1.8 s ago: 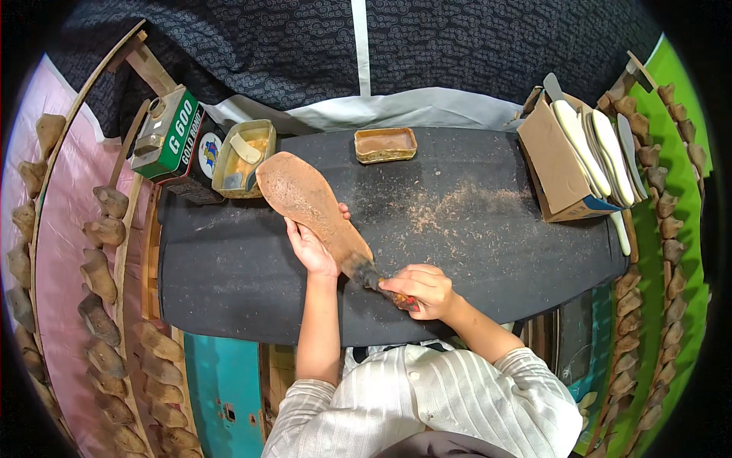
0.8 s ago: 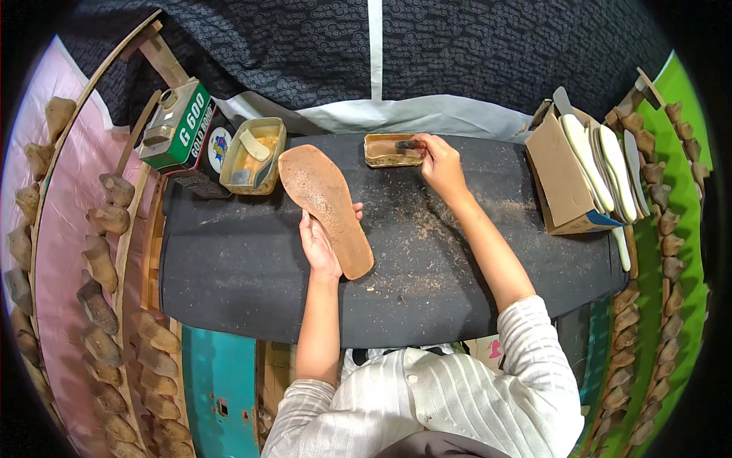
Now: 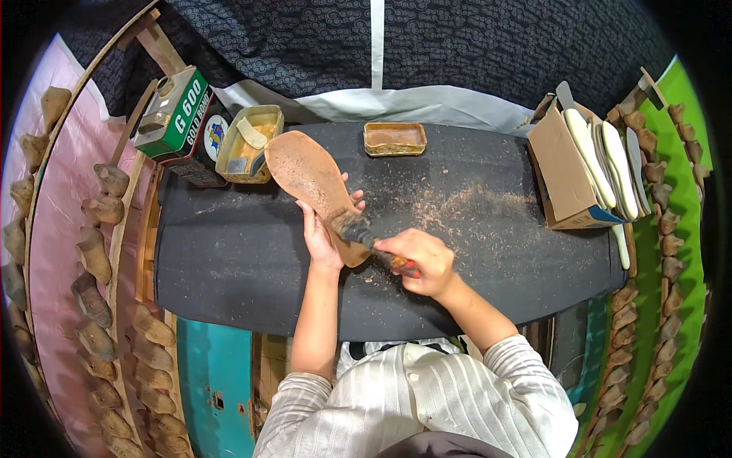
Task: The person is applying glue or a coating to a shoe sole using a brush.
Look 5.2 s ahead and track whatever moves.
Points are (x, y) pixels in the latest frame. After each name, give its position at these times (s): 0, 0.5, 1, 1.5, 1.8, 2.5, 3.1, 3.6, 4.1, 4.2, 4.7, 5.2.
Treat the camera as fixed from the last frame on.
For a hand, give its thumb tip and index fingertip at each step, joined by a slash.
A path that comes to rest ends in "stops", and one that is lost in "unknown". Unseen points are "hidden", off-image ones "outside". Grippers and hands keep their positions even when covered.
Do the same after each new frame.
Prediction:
brown shoe sole: (318, 195) (315, 200) (333, 196) (339, 196) (358, 195) (331, 196) (319, 198) (333, 194) (330, 195) (326, 197) (317, 197) (315, 199)
glue brush with red handle: (375, 243) (392, 281) (395, 241) (394, 252) (405, 217) (404, 252) (416, 276) (422, 134) (427, 135) (434, 158) (401, 262) (399, 265)
left hand: (295, 201)/(330, 174) (286, 204)/(321, 174) (309, 200)/(348, 173) (315, 199)/(354, 174) (329, 202)/(375, 183) (305, 201)/(345, 173) (291, 204)/(326, 172) (307, 201)/(340, 175) (305, 200)/(338, 174) (301, 202)/(332, 175) (292, 204)/(321, 173) (286, 203)/(321, 174)
right hand: (396, 259)/(384, 242) (407, 294)/(401, 280) (409, 254)/(404, 237) (416, 262)/(400, 250) (418, 236)/(412, 218) (427, 272)/(414, 252) (447, 280)/(429, 269) (442, 142)/(430, 129) (453, 153)/(442, 138) (458, 171)/(443, 157) (429, 271)/(412, 256) (425, 278)/(409, 260)

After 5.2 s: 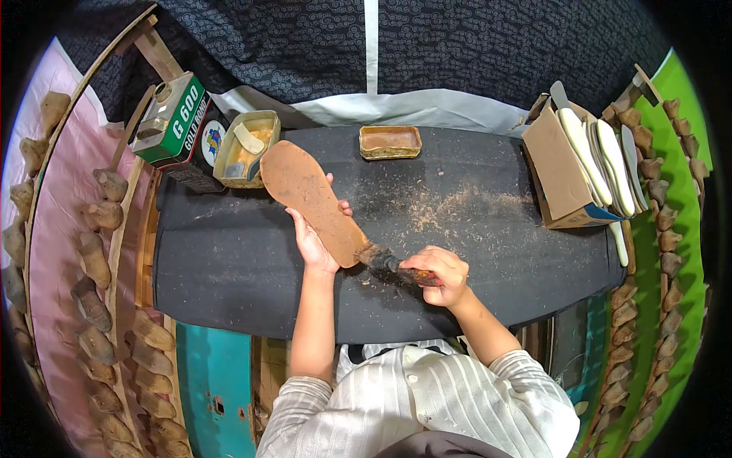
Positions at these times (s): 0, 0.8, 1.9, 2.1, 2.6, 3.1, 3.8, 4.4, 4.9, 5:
brown shoe sole: (312, 202) (317, 202) (364, 199) (357, 198) (343, 196) (340, 196) (350, 197) (354, 197) (353, 198) (344, 198)
glue brush with red handle: (396, 266) (390, 281) (416, 201) (432, 154) (409, 138) (400, 169) (390, 179) (398, 174) (386, 180) (375, 210)
left hand: (284, 207)/(318, 177) (286, 208)/(319, 178) (335, 206)/(379, 195) (331, 205)/(377, 192) (315, 203)/(362, 185) (314, 205)/(364, 192) (325, 206)/(373, 201) (328, 205)/(376, 203) (325, 205)/(372, 201) (317, 204)/(360, 193)
right hand: (422, 279)/(406, 261) (409, 289)/(398, 275) (438, 223)/(427, 200) (453, 176)/(444, 152) (424, 144)/(415, 132) (430, 191)/(414, 165) (412, 207)/(401, 186) (426, 196)/(410, 176) (409, 202)/(397, 181) (396, 223)/(382, 207)

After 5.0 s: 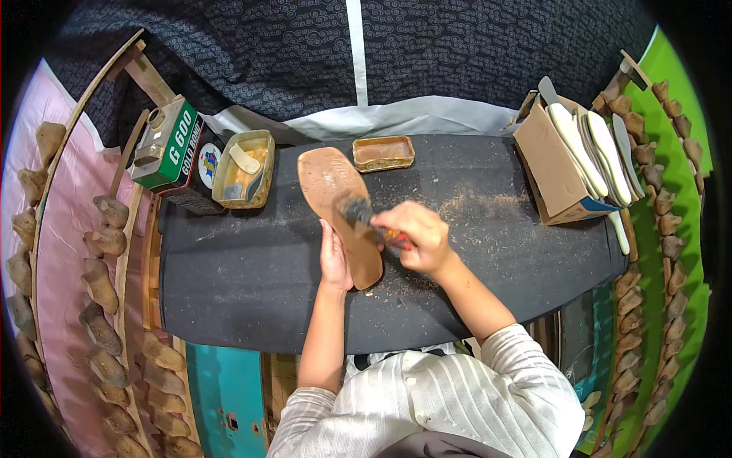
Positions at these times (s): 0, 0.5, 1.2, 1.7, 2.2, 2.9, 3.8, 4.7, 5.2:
brown shoe sole: (342, 213) (319, 216) (310, 222) (321, 214) (348, 213) (334, 214) (327, 213) (375, 219) (374, 285)
glue brush with red handle: (373, 224) (386, 271) (398, 287) (394, 277) (398, 234) (384, 293) (401, 151) (392, 153) (392, 153)
left hand: (316, 221)/(357, 207) (295, 223)/(328, 199) (282, 227)/(307, 196) (295, 222)/(334, 196) (322, 221)/(369, 206) (309, 220)/(356, 202) (302, 221)/(341, 198) (348, 229)/(358, 212) (380, 314)/(356, 294)
right hand: (394, 235)/(379, 221) (405, 283)/(390, 269) (419, 298)/(404, 287) (416, 283)/(399, 272) (408, 254)/(407, 236) (399, 300)/(385, 297) (404, 152)/(408, 141) (390, 225)/(387, 214) (393, 283)/(382, 274)

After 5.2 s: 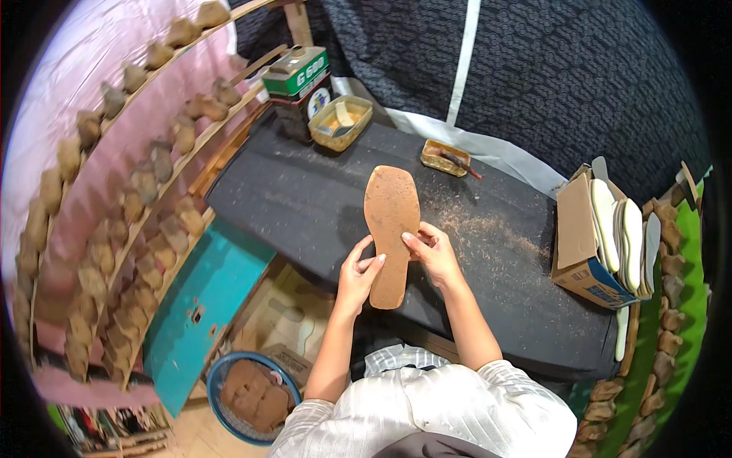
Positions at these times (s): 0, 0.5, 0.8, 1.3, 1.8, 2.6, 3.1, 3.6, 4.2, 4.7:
brown shoe sole: (391, 234) (329, 342) (297, 385) (247, 431) (251, 406) (270, 372) (266, 376) (266, 386) stops
left hand: (383, 257)/(374, 236) (336, 366)/(314, 349) (308, 405)/(288, 391) (261, 446)/(249, 437) (262, 422)/(250, 415) (278, 385)/(265, 380) (275, 389)/(267, 387) (256, 416)/(257, 413) (304, 435)/(306, 432) (428, 361)/(429, 357)
right hand: (405, 235)/(401, 228) (341, 343)/(334, 333) (304, 388)/(295, 371) (262, 439)/(255, 425) (276, 418)/(272, 407) (290, 385)/(287, 372) (286, 387)/(282, 375) (278, 408)/(278, 405) (394, 434)/(394, 433) (534, 369)/(534, 371)

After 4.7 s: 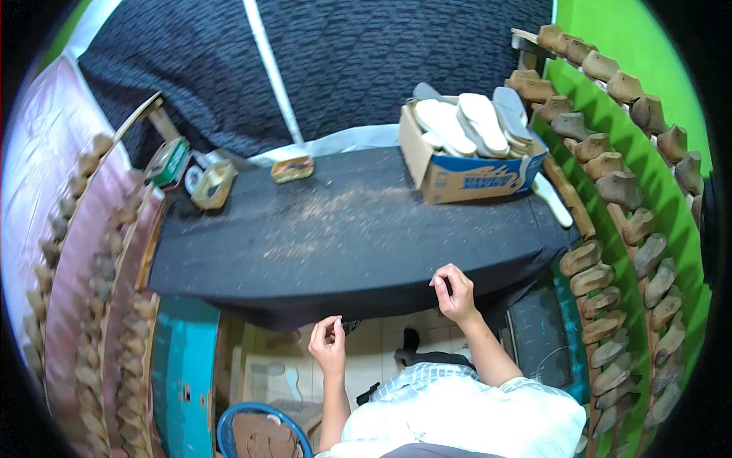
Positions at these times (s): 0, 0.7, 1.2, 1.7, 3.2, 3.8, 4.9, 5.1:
glue brush with red handle: (299, 166) (299, 166) (299, 166) (299, 166) (303, 168) (270, 159) (258, 172) (256, 175)
shoe sole with gray and brown sides: (511, 113) (507, 108) (503, 105) (410, 104) (267, 205) stops
left hand: (337, 322)/(338, 320) (399, 221)/(399, 223) (397, 224)/(397, 230) (356, 231)/(355, 237) (253, 212)/(283, 202) (256, 213)/(290, 208) stops
right hand: (439, 278)/(440, 279) (515, 145)/(514, 130) (520, 141)/(515, 125) (451, 158)/(449, 148) (306, 179)/(314, 165) (285, 174)/(284, 164) (272, 187)/(268, 176) (271, 189)/(267, 177)

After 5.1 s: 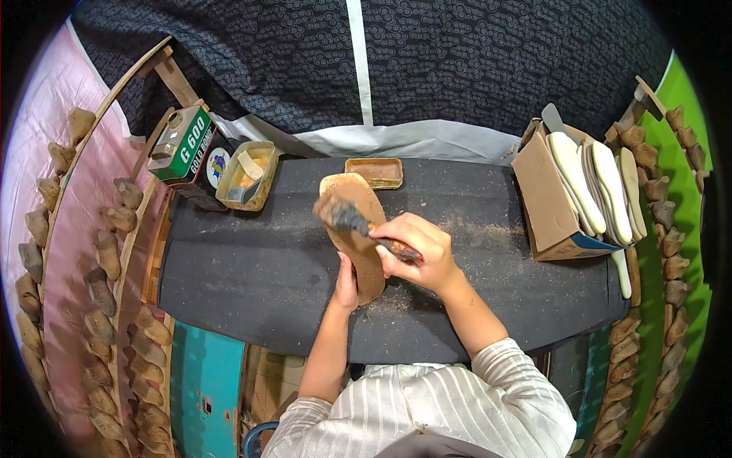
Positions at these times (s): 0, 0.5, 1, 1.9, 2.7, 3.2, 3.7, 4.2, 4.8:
glue brush with red handle: (368, 229) (365, 223) (385, 223) (413, 222) (402, 215) (398, 173) (401, 169) (388, 217) (395, 217)
shoe sole with gray and brown sides: (357, 236) (354, 237) (356, 236) (360, 237) (352, 235) (339, 233) (343, 233) (347, 235) (351, 235)
right hand: (384, 246)/(381, 230) (379, 255)/(377, 233) (394, 240)/(393, 221) (420, 239)/(419, 227) (417, 234)/(415, 222) (404, 176)/(405, 166) (406, 177)/(405, 165) (396, 236)/(402, 215) (400, 241)/(407, 220)

